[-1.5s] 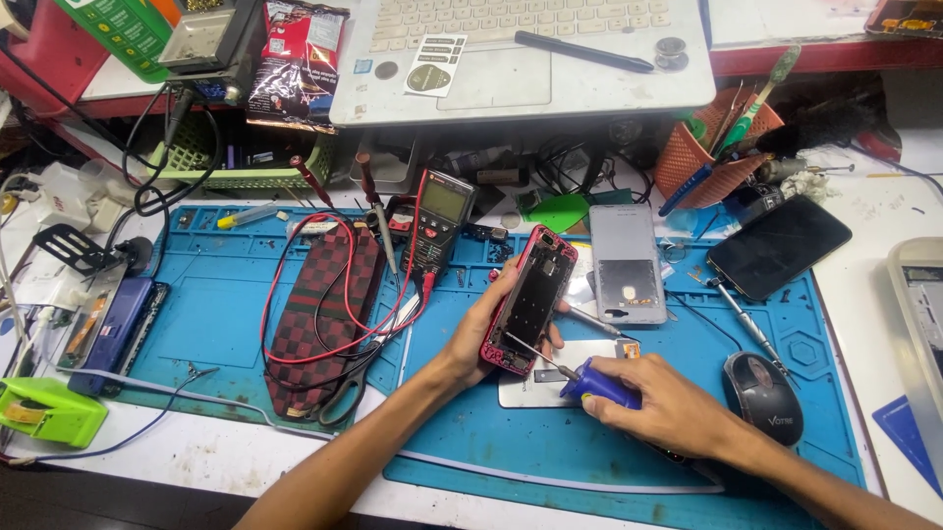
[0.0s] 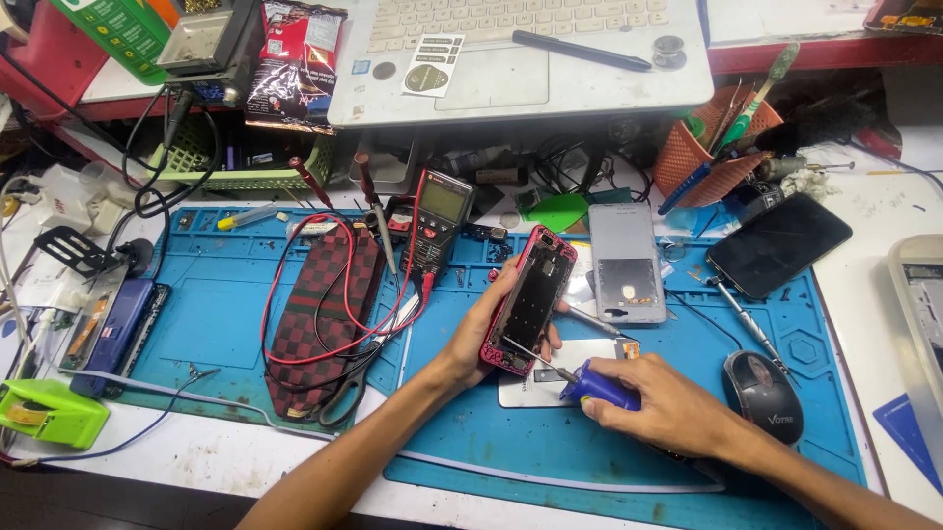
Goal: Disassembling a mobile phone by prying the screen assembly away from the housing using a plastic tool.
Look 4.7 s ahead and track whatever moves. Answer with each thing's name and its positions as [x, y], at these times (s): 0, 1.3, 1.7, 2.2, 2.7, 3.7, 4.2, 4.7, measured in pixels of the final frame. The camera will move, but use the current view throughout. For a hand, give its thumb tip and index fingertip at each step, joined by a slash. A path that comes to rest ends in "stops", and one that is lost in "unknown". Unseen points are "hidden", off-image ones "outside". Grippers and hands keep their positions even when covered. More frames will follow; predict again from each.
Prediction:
left hand: [516, 269]/[551, 262] [517, 274]/[547, 259] [517, 274]/[547, 260] [516, 274]/[546, 260] [522, 279]/[542, 255] [520, 281]/[532, 245] stops

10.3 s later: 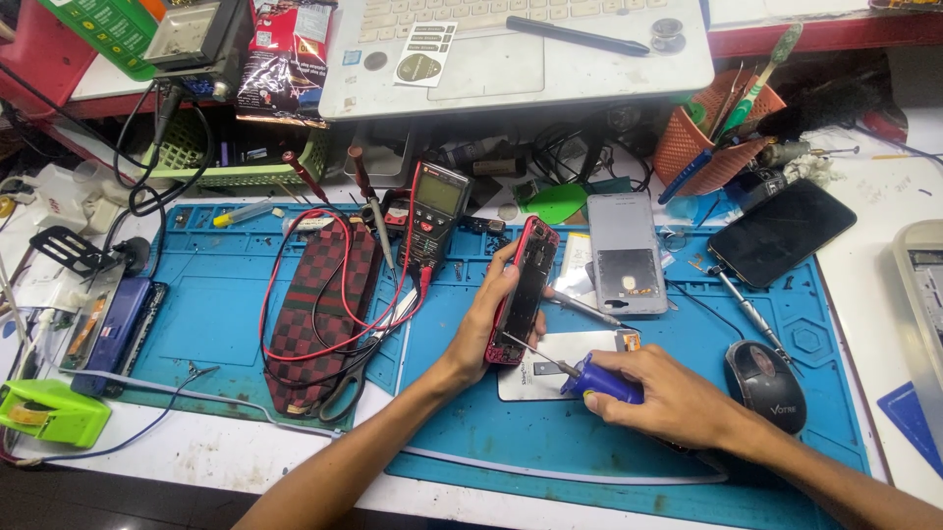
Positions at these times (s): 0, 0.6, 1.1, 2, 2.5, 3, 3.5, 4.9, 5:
right hand: [589, 401]/[587, 360] [590, 401]/[584, 361] [590, 401]/[585, 363] [589, 399]/[581, 364] [590, 402]/[584, 362] [591, 402]/[584, 362] [584, 402]/[586, 400] [588, 409]/[580, 377] [586, 409]/[579, 391]

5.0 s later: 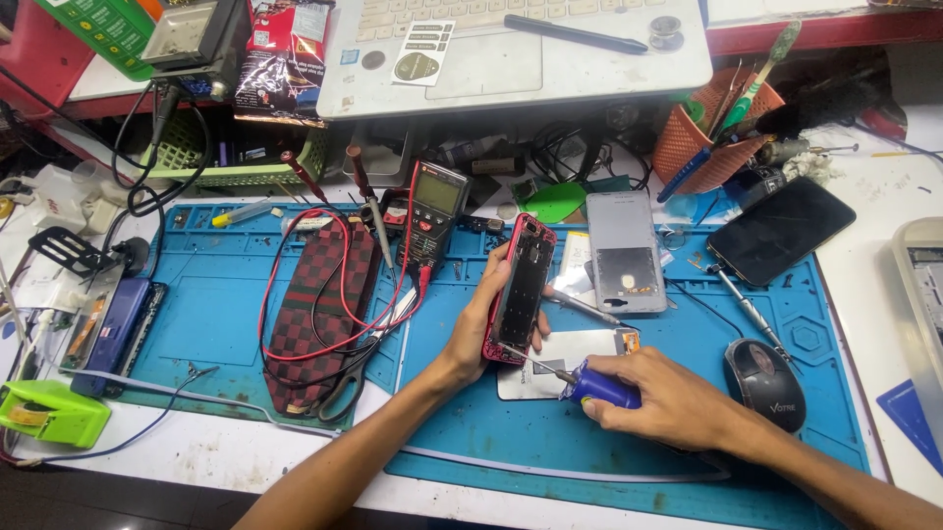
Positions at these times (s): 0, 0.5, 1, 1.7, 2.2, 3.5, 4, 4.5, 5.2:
right hand: [585, 408]/[578, 390] [584, 407]/[577, 386] [584, 407]/[576, 379] [582, 406]/[577, 393] [587, 399]/[576, 371] [586, 412]/[574, 380] [586, 411]/[577, 374] [586, 417]/[574, 380] [588, 418]/[579, 372]

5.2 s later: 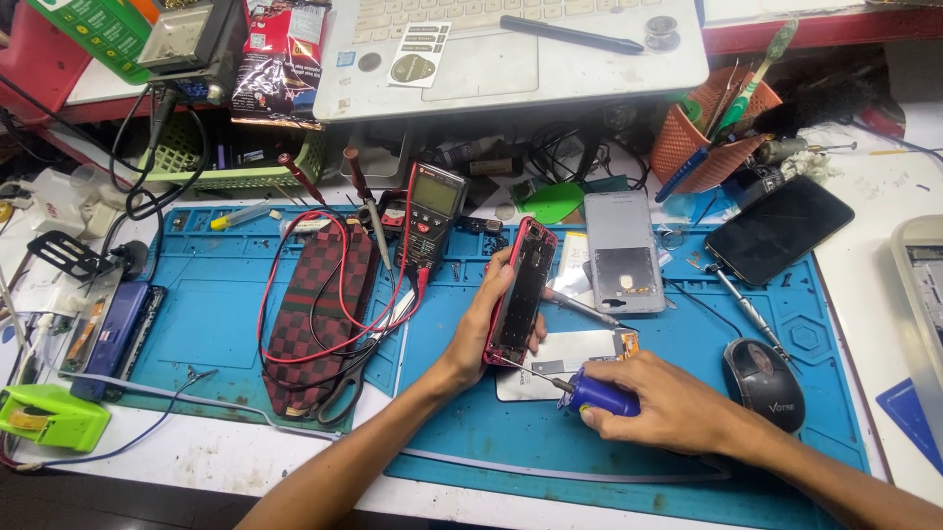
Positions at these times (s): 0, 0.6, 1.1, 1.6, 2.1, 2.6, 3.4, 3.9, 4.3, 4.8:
right hand: [587, 420]/[578, 374] [584, 419]/[576, 374] [583, 419]/[574, 393] [584, 419]/[574, 381] [586, 419]/[575, 379] [586, 419]/[575, 378] [584, 418]/[574, 379] [585, 419]/[574, 380] [585, 420]/[577, 375] [586, 420]/[577, 373]

